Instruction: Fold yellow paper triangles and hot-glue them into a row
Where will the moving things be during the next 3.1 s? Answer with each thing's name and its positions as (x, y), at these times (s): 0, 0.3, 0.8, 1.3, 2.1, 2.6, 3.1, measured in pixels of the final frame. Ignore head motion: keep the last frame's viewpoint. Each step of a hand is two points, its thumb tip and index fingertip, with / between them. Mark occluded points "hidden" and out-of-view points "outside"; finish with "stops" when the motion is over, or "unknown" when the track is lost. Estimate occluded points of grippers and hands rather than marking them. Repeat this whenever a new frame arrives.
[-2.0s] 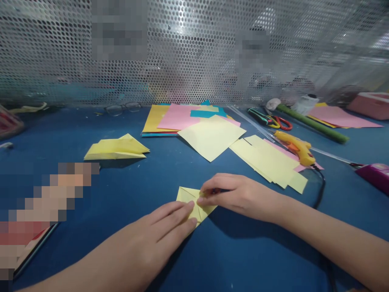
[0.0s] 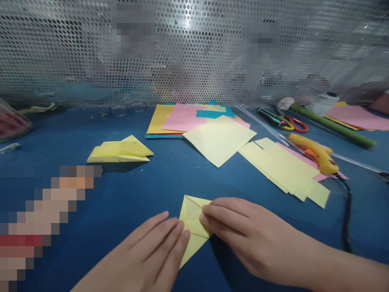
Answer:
small folded yellow paper triangle: (194, 221) (195, 222) (196, 223) (198, 221) (204, 232) (108, 95) (124, 145)
yellow hot glue gun: (316, 152) (316, 152) (316, 152) (316, 152) (318, 143) hidden hidden
left hand: (175, 253)/(189, 238) (183, 245)/(195, 226) (184, 266)/(197, 237) (187, 261)/(202, 232) (175, 242)/(208, 207) (100, 113)/(100, 107) (109, 158)/(116, 148)
right hand: (220, 230)/(203, 223) (218, 233)/(205, 233) (210, 248)/(200, 230) (219, 257)/(199, 241) (309, 136)/(323, 136) unknown

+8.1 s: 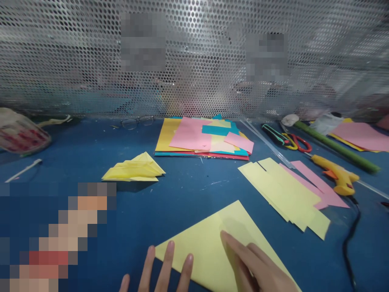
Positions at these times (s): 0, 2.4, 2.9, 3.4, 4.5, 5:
pale yellow paper sheet: hidden hidden (236, 288) (244, 248) (216, 272) (216, 271)

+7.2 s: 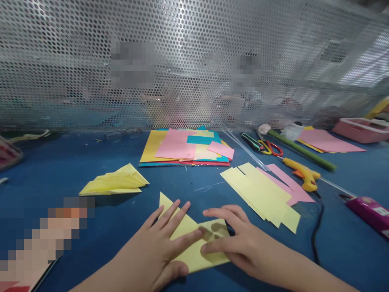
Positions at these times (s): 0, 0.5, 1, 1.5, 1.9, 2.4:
pale yellow paper sheet: (191, 243) (191, 245) (184, 244) (182, 245) (186, 248) (199, 241)
left hand: (190, 268)/(204, 231) (190, 265)/(204, 230) (178, 273)/(179, 201) (172, 264)/(183, 210) (192, 269)/(195, 219) (188, 267)/(213, 250)
right hand: (225, 242)/(202, 252) (217, 259)/(201, 259) (212, 256)/(194, 240) (208, 259)/(191, 234) (200, 261)/(190, 228) (245, 248)/(213, 240)

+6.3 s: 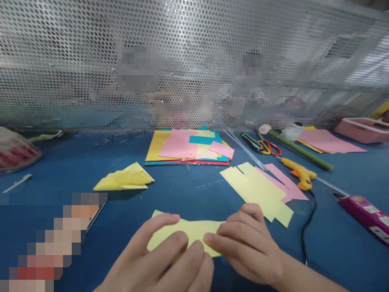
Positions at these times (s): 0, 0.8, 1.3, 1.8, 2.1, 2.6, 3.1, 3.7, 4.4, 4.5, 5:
pale yellow paper sheet: (191, 234) (200, 189) (219, 245) (204, 243) (204, 243) (203, 243) (203, 243) (203, 240) (202, 242) (202, 242) (203, 237)
left hand: (191, 252)/(208, 261) (168, 177)/(163, 164) (186, 212)/(186, 178) (172, 232)/(183, 199) (183, 233)/(194, 215) (194, 281)/(197, 207) (197, 253)/(195, 208) (194, 244)/(197, 207) (189, 260)/(199, 218) (189, 283)/(201, 217) (201, 270)/(201, 216)
right hand: (216, 234)/(207, 237) (232, 198)/(230, 199) (240, 212)/(213, 224) (209, 207)/(203, 193) (210, 208)/(203, 208) (218, 212)/(201, 204) (217, 206)/(201, 205) (219, 211)/(199, 205) (218, 209)/(200, 204) (218, 209)/(200, 204) (218, 206)/(204, 204)

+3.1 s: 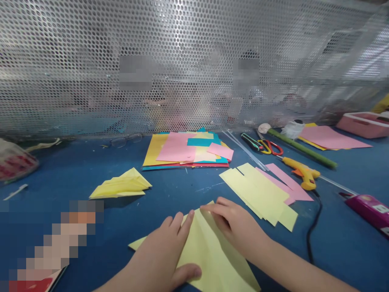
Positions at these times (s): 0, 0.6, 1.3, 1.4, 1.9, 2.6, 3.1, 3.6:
pale yellow paper sheet: (202, 253) (201, 250) (201, 252) (200, 251) (201, 245) (203, 246) (200, 248) (191, 236)
pale yellow paper strip: hidden hidden hidden hidden hidden hidden (230, 251) (226, 233)
left hand: (195, 265)/(192, 214) (191, 254)/(195, 213) (187, 272)/(198, 225) outside/(199, 224) (200, 283)/(200, 222) (195, 283)/(201, 220) (200, 282)/(204, 226) (197, 263)/(203, 222)
right hand: (216, 212)/(199, 211) (217, 217)/(197, 211) (217, 215)/(197, 211) (216, 214)/(198, 210) (216, 212)/(202, 209) (220, 210)/(205, 210) (224, 215)/(205, 204) (223, 213)/(207, 203)

